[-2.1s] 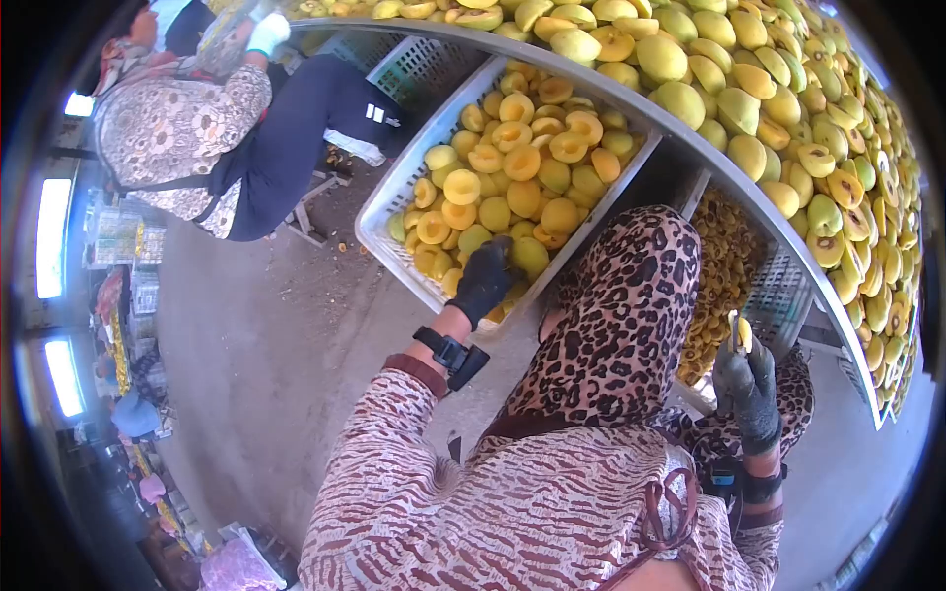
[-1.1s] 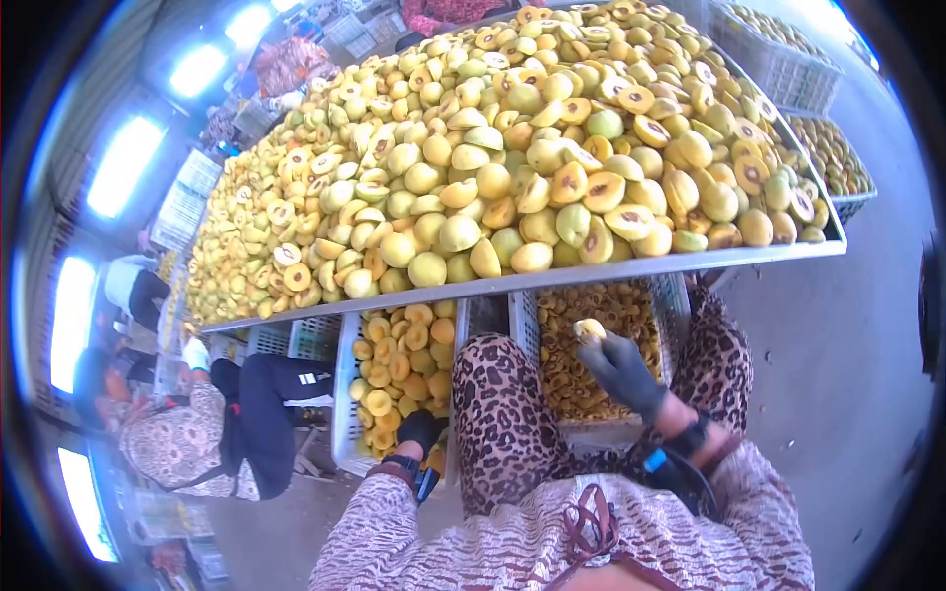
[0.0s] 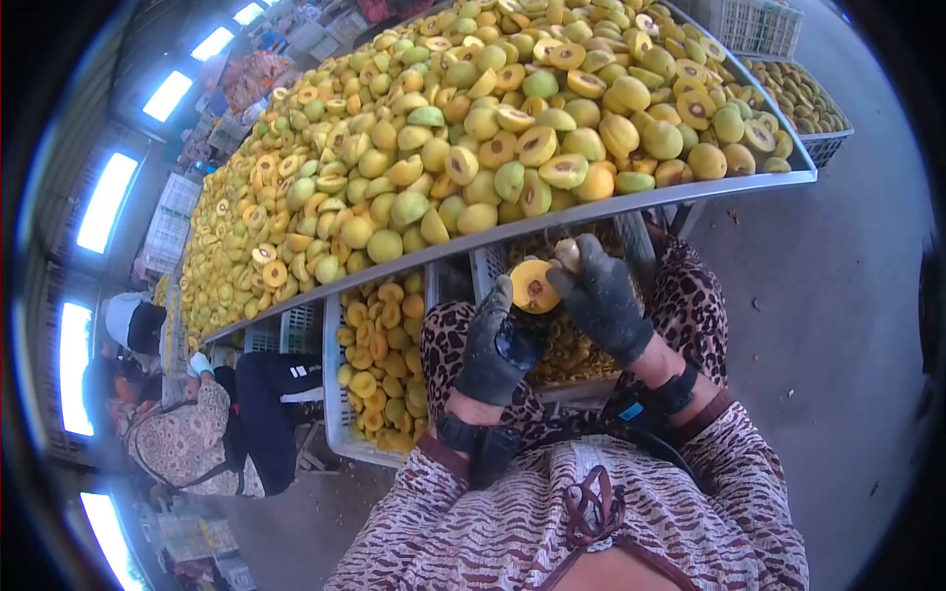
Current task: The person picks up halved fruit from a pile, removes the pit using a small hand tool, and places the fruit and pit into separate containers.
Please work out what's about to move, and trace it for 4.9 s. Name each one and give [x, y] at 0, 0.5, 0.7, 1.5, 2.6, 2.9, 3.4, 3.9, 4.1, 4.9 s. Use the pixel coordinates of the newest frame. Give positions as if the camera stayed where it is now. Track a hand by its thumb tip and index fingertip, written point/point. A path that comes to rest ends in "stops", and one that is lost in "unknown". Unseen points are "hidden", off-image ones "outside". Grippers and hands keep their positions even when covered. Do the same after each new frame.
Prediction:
pitting tool with wooden handle: [566, 251] [541, 314] [537, 314] [565, 353] [540, 317] [574, 311] [612, 278] [624, 267] [648, 257] [575, 294]
yellow peach half: [534, 285] [521, 294] [512, 294] [498, 362] hidden hidden hidden hidden hidden hidden
yellow peach half: hidden hidden hidden hidden hidden hidden [496, 144] [494, 144] [493, 125] [545, 287]
left hand: [496, 283]/[537, 273] [487, 286]/[515, 265] [506, 282]/[516, 272] [476, 324]/[499, 333] [419, 161]/[407, 146] [489, 164]/[499, 144] [477, 125]/[478, 124] [501, 152]/[490, 135] [496, 146]/[489, 114] [519, 277]/[553, 261]
right hand: [560, 268]/[569, 265] [537, 338]/[534, 331] [531, 332]/[527, 330] [556, 380]/[546, 359] [532, 328]/[545, 329] [564, 322]/[571, 322] [584, 299]/[588, 306] [591, 279]/[590, 284] [623, 261]/[612, 268] [556, 295]/[557, 282]

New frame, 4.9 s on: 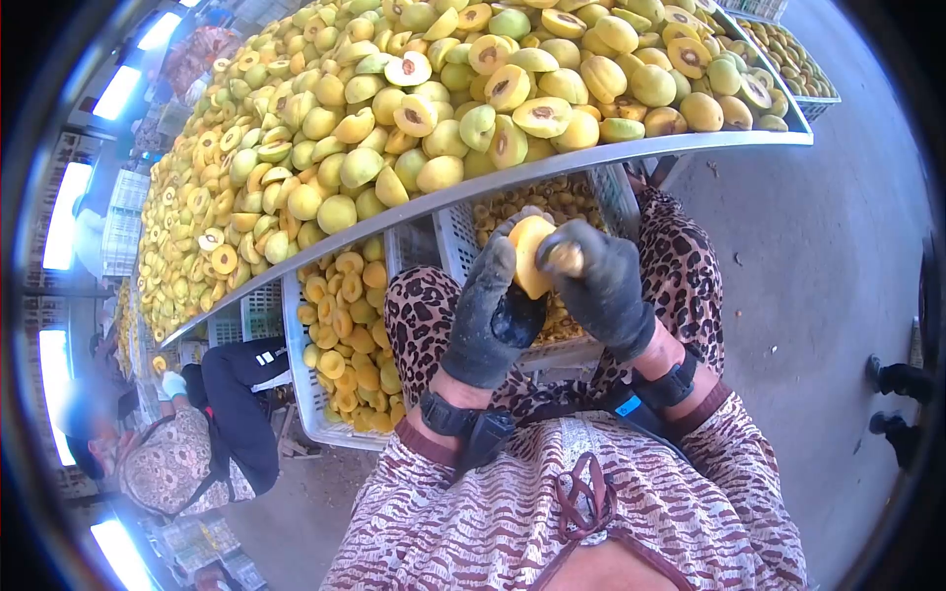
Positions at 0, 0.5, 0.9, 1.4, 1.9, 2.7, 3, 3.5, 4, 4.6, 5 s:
pitting tool with wooden handle: [566, 260] [543, 266] [527, 263] [516, 284] [520, 289] [526, 298] [477, 316] [534, 271] [529, 249] [554, 255] [544, 263]
yellow peach half: [531, 254] [505, 249] [495, 261] [499, 263] [492, 291] [373, 404] hidden hidden hidden hidden hidden
yellow peach half: [415, 115] [415, 115] [415, 115] [415, 115] [415, 115] [415, 115] [415, 115] [415, 116] [473, 196] [509, 251] [524, 247]
peach pit with flesh: hidden [510, 249] [502, 261] [508, 274] [519, 281] [535, 292] [493, 318] hidden hidden hidden hidden
left hand: [498, 243]/[537, 221] [457, 235]/[506, 219] [497, 260]/[499, 233] [456, 237]/[487, 235] [460, 233]/[492, 258] [363, 403]/[365, 396] [413, 403]/[401, 397] [394, 134]/[377, 98] [474, 193]/[483, 167] [470, 237]/[504, 214] [492, 223]/[524, 217]
right hand: [544, 262]/[543, 247] [533, 285]/[543, 258] [523, 283]/[527, 291] [507, 297]/[508, 293] [539, 333]/[528, 308] [531, 321]/[531, 295] [495, 340]/[490, 310] [527, 290]/[542, 288] [527, 273]/[535, 274] [547, 286]/[544, 272] [540, 283]/[537, 280]

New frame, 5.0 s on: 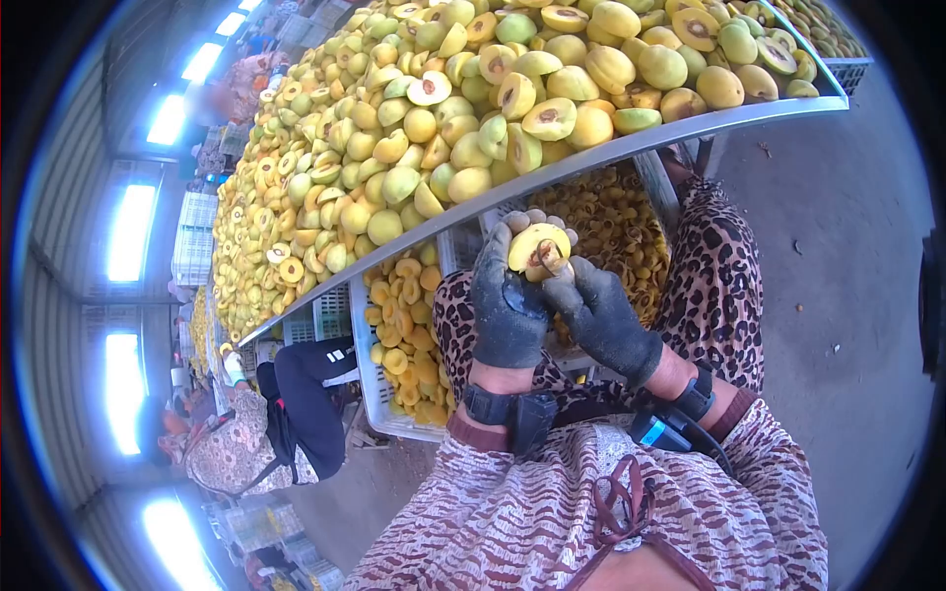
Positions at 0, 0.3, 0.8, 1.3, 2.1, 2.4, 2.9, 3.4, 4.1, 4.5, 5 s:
pitting tool with wooden handle: [556, 264] [559, 280] [550, 351] [520, 318] [567, 209] [580, 231] [558, 271] [556, 289] [552, 313] [566, 266] [587, 211]
yellow peach half: [538, 250] [550, 260] [463, 337] hidden hidden hidden hidden hidden hidden hidden hidden
yellow peach half: hidden hidden hidden hidden [525, 234] [520, 260] [534, 251] [581, 291] hidden hidden hidden
peach pit with flesh: [542, 253] [547, 274] [560, 341] [531, 310] hidden hidden hidden hidden hidden hidden hidden
peach pit with flesh: hidden hidden hidden hidden [528, 222] [521, 263] [541, 259] [546, 275] [551, 296] [560, 244] [592, 188]
left hand: [497, 231]/[528, 222] [500, 234]/[537, 235] [377, 326]/[428, 331] [426, 387]/[425, 380] [522, 249]/[514, 196] [484, 259]/[520, 239] [514, 243]/[528, 223] [560, 250]/[568, 259] [438, 411]/[435, 409] [371, 306]/[372, 310] [406, 133]/[403, 122]
right hand: [549, 284]/[553, 281] [552, 299]/[546, 293] [554, 363]/[562, 360] [532, 319]/[535, 333] [563, 230]/[551, 255] [557, 264]/[565, 257] [548, 290]/[544, 286] [577, 319]/[569, 311] [548, 354]/[547, 352] [553, 310]/[555, 310] [551, 241]/[555, 252]

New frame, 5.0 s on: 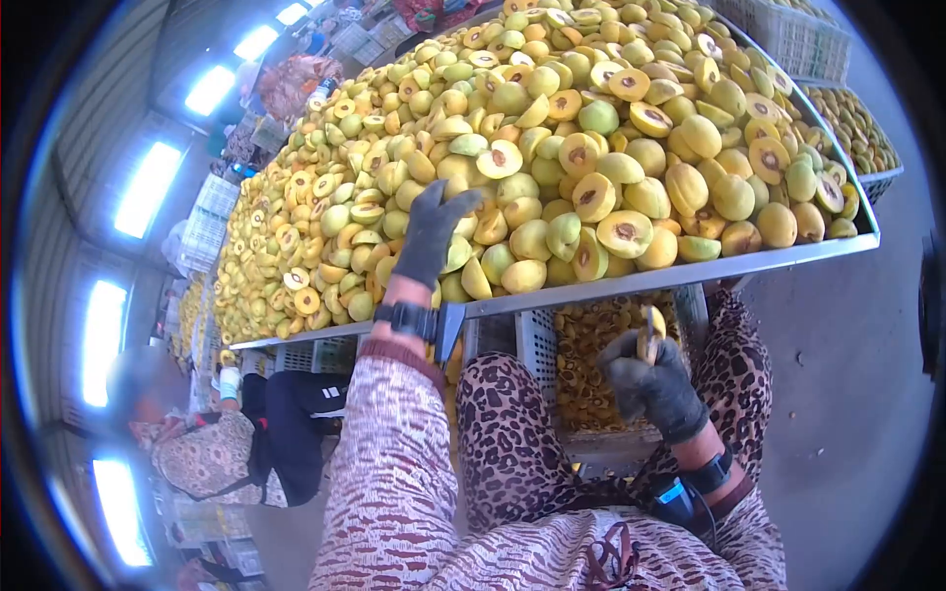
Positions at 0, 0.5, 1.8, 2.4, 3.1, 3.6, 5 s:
pitting tool with wooden handle: [647, 340] [565, 388] [586, 414] [567, 390] [597, 359] [583, 375] [591, 442]
yellow peach half: hidden [495, 359] [389, 428] hidden hidden hidden hidden
yellow peach half: hidden hidden hidden hidden [486, 168] [521, 303] [422, 421]
peach pit with flesh: [656, 319] [574, 364] hidden hidden hidden hidden hidden
left hand: [477, 207]/[473, 191] [454, 358]/[487, 320] [368, 421]/[396, 409] [457, 446]/[430, 433] [482, 175]/[476, 140] [519, 292]/[523, 268] [377, 399]/[428, 397]
right hand: [609, 363]/[608, 372] [552, 410]/[556, 412] [573, 451]/[573, 450] [551, 418]/[546, 413] [596, 367]/[598, 372] [558, 399]/[559, 394] [578, 482]/[574, 478]

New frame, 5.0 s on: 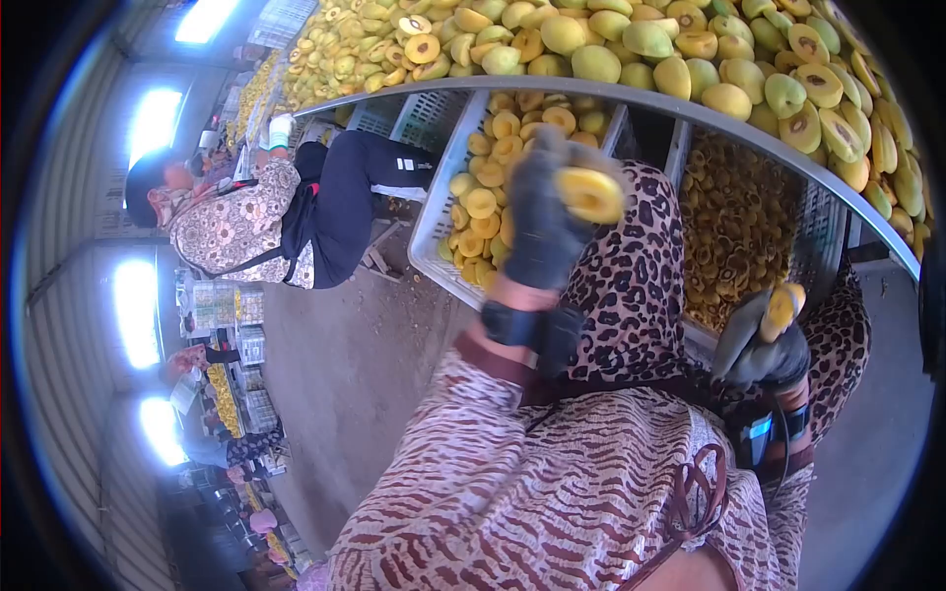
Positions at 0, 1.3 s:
pitting tool with wooden handle: [773, 316] [764, 234]
left hand: [540, 140]/[603, 167] [724, 127]/[754, 143]
right hand: [747, 357]/[729, 351] [739, 251]/[737, 237]

